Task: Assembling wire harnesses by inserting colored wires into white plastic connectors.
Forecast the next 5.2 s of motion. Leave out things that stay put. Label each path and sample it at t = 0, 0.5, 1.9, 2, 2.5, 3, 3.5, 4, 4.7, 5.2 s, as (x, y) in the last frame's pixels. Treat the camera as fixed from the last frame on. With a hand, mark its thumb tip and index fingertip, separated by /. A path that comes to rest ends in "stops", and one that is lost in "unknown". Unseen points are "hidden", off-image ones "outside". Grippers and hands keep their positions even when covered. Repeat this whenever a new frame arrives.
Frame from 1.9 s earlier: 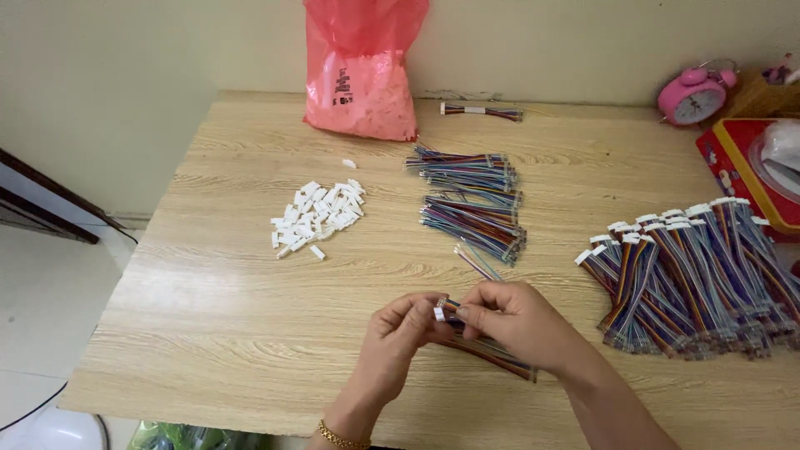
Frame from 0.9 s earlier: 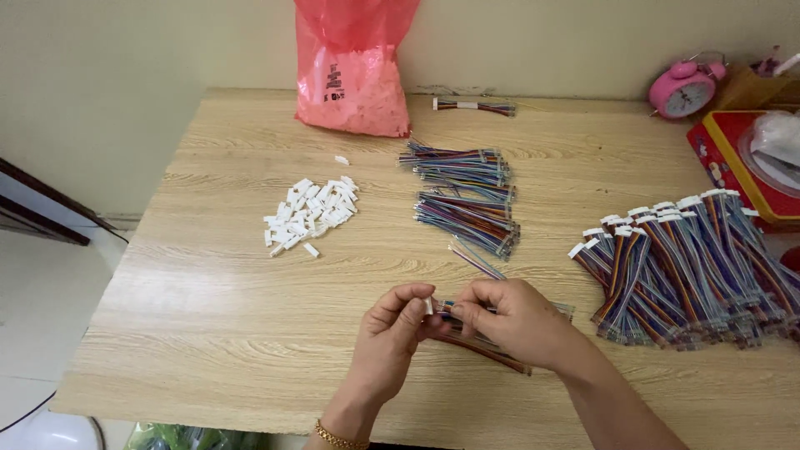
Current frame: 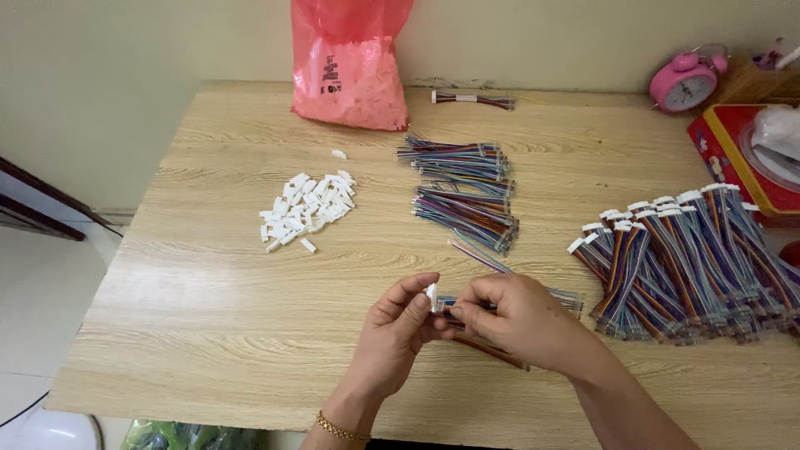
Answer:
white plastic connector: (432, 297) (433, 299) (438, 304) (438, 304) (440, 302) (438, 300) (383, 283) (388, 290) hidden hidden
multicolored wire bundle: (505, 295) (508, 296) (513, 297) (513, 297) (515, 293) (513, 291) (453, 281) (456, 282) (444, 284) (453, 293)
left hand: (425, 296)/(436, 279) (426, 299)/(438, 281) (433, 307)/(442, 287) (434, 307)/(441, 287) (437, 307)/(446, 290) (437, 308)/(443, 288) (380, 287)/(387, 269) (383, 290)/(392, 279) (473, 297)/(474, 296) (413, 277)/(423, 284)
right hand: (455, 313)/(462, 317) (456, 314)/(468, 314) (458, 314)/(466, 320) (458, 316)/(462, 316) (461, 313)/(468, 318) (455, 308)/(466, 314) (492, 269)/(491, 251) (491, 278)/(495, 288) (481, 292)/(479, 300) (502, 297)/(507, 311)

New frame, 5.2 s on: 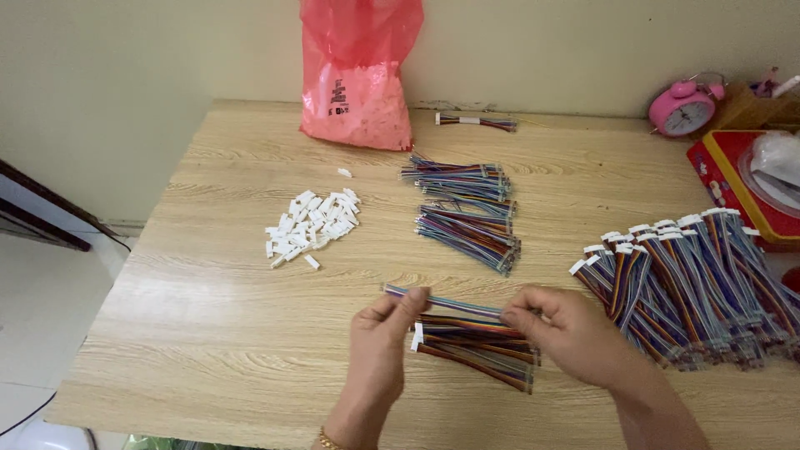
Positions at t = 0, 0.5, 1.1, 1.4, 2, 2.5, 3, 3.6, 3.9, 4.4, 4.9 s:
multicolored wire bundle: (456, 310) (466, 315) (484, 321) (488, 322) (498, 324) stops
left hand: (417, 294)/(427, 301) (434, 297)/(444, 302) (447, 306)/(461, 308) (447, 308)/(457, 308) (444, 309)/(452, 311) (445, 310)/(447, 318) (443, 307)/(452, 305) (443, 304)/(451, 318) (443, 305)/(453, 311) (448, 310)/(454, 314) (446, 311)/(451, 317)
right hand: (505, 315)/(509, 328) (484, 306)/(477, 296) (462, 316)/(461, 320) (465, 313)/(466, 321) (465, 316)/(467, 312) (464, 317)/(472, 317) (470, 314)/(469, 323) (470, 320)/(474, 333) (470, 318)/(471, 329) stops

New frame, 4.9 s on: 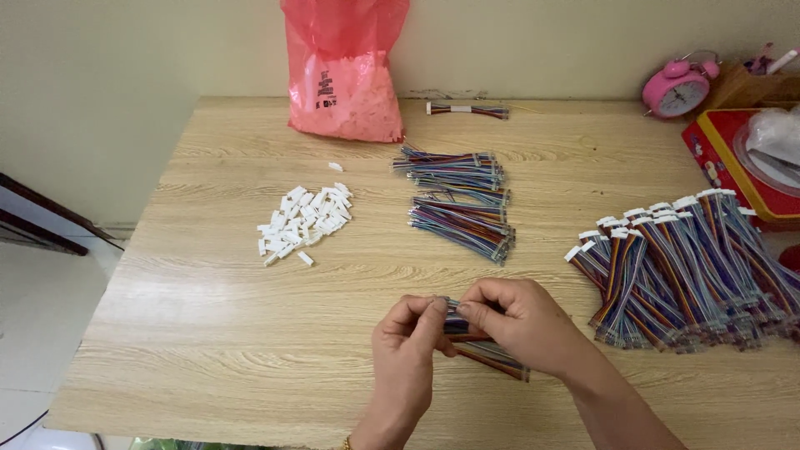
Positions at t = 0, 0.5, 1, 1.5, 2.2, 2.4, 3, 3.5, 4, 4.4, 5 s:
left hand: (438, 304)/(444, 310) (432, 298)/(443, 308) (426, 295)/(448, 294) (438, 319)/(447, 292) (425, 322)/(434, 327) (424, 320)/(435, 323) (422, 309)/(432, 314) (423, 310)/(434, 313) (426, 310)/(435, 317) (430, 314)/(444, 314) (437, 319)/(445, 320)

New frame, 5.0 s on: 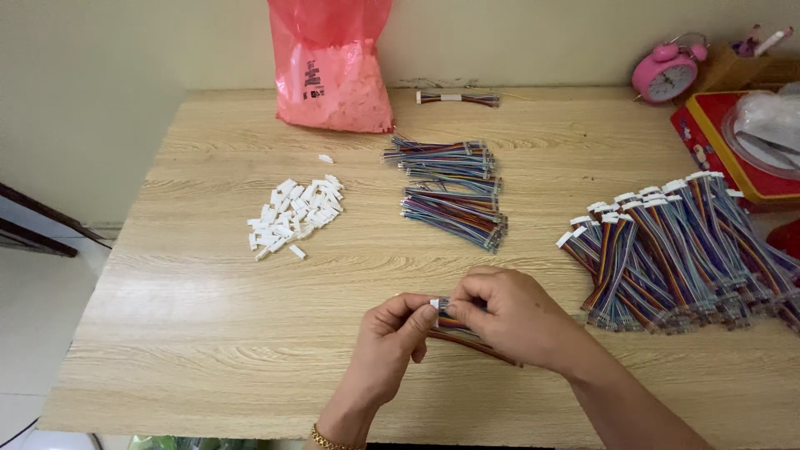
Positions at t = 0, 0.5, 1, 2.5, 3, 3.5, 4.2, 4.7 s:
multicolored wire bundle: (495, 316) (502, 315) (484, 317) (458, 295) hidden hidden hidden hidden
multicolored wire bundle: hidden hidden hidden (461, 163) (406, 257) (402, 271) (415, 273) (448, 268)
left hand: (431, 309)/(440, 310) (430, 311)/(437, 315) (421, 308)/(429, 309) (426, 307)/(423, 289) (448, 288)/(460, 282) (434, 284)/(447, 297) (420, 279)/(429, 293) (367, 269)/(384, 265)
right hand: (451, 310)/(458, 309) (445, 313)/(452, 307) (436, 310)/(447, 310) (505, 164)/(510, 160) (474, 266)/(467, 264) (469, 283)/(461, 278) (481, 281)/(473, 277) (512, 278)/(503, 274)

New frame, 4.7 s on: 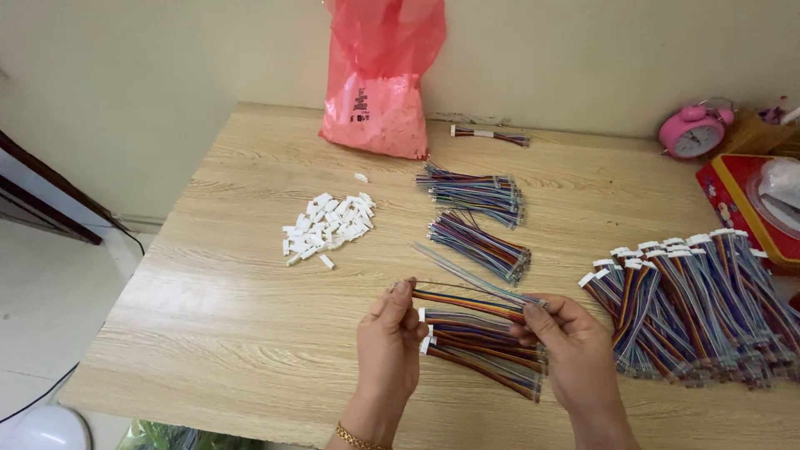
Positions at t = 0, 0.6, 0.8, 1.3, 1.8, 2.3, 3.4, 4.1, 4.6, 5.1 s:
white plastic connector: (326, 261) (326, 261) (326, 261) (326, 261) (326, 261) (326, 261) (328, 256) (421, 311) (435, 315) (447, 342)
multicolored wire bundle: (475, 292) (476, 314) (479, 317) (494, 319) (504, 316) (485, 323) (484, 309) (503, 319) (505, 325) (510, 326)
left hand: (401, 284)/(416, 282) (437, 300)/(443, 311) (438, 302)/(447, 315) (442, 304)/(453, 302) (439, 313)/(454, 313) (432, 309)/(446, 309) (331, 261)/(319, 265) (418, 309)/(430, 293) (429, 316)/(438, 305) (446, 327)/(463, 327)
right hand: (534, 309)/(524, 305) (467, 318)/(464, 307) (456, 311)/(451, 300) (460, 318)/(453, 318) (464, 326)/(467, 332) (451, 320)/(441, 314) (454, 309)/(455, 321) (467, 324)/(462, 332) (468, 334)/(470, 346) (472, 335)/(473, 345)

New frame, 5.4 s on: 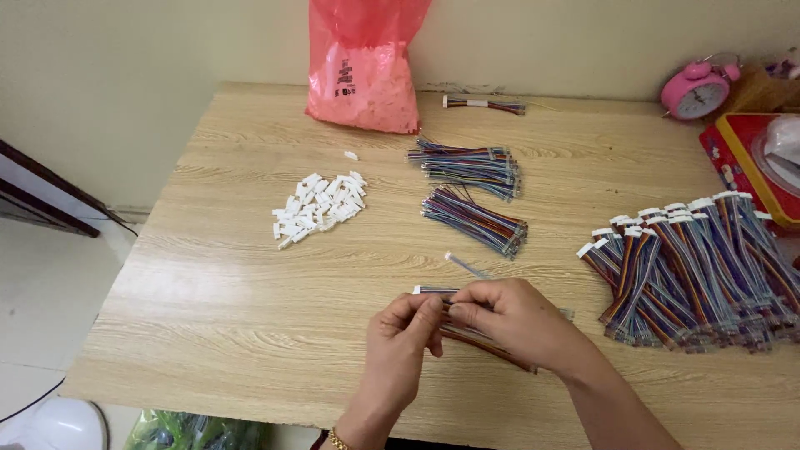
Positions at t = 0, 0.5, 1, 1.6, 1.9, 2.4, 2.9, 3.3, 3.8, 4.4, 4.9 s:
white plastic connector: (433, 313) (432, 306) (432, 298) stops
left hand: (437, 302)/(449, 305) (423, 297)/(442, 288) (423, 297)/(435, 279) (425, 299)/(439, 282) (429, 303)/(437, 284) (433, 305)/(440, 286) stops
right hand: (453, 309)/(452, 313) (457, 305)/(460, 318) (458, 309)/(460, 320) (460, 316)/(465, 322) (458, 315)/(462, 316) (462, 316)/(465, 322) (462, 319)/(467, 321) (461, 319)/(466, 319) (465, 318)/(466, 318) (458, 315)/(462, 316) (453, 307)/(460, 313)

